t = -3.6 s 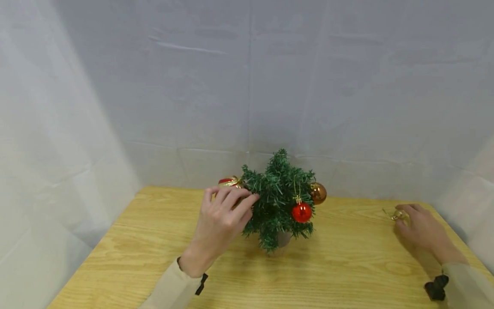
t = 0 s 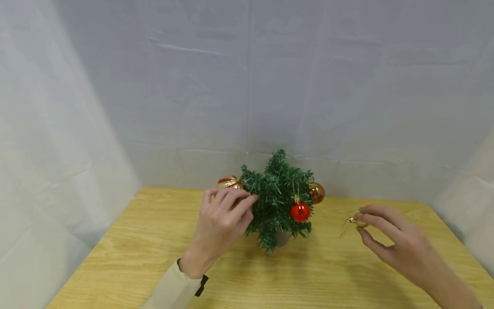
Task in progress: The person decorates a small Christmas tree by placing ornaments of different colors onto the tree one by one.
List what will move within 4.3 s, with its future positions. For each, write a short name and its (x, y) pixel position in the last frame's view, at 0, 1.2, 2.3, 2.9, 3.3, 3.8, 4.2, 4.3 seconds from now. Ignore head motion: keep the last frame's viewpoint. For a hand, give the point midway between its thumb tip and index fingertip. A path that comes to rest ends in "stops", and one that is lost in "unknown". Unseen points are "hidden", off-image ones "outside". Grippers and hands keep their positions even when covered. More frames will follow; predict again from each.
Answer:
small gold ball ornament: (360, 221) (332, 237) (321, 245) (332, 257) (328, 259) (290, 249) (281, 243) hidden
left hand: (246, 199) (285, 239) (292, 242) (283, 238) (282, 238) (278, 233) (269, 227) unknown
right hand: (347, 225) (320, 242) (310, 252) (304, 255) (295, 252) (294, 245) (291, 235) unknown

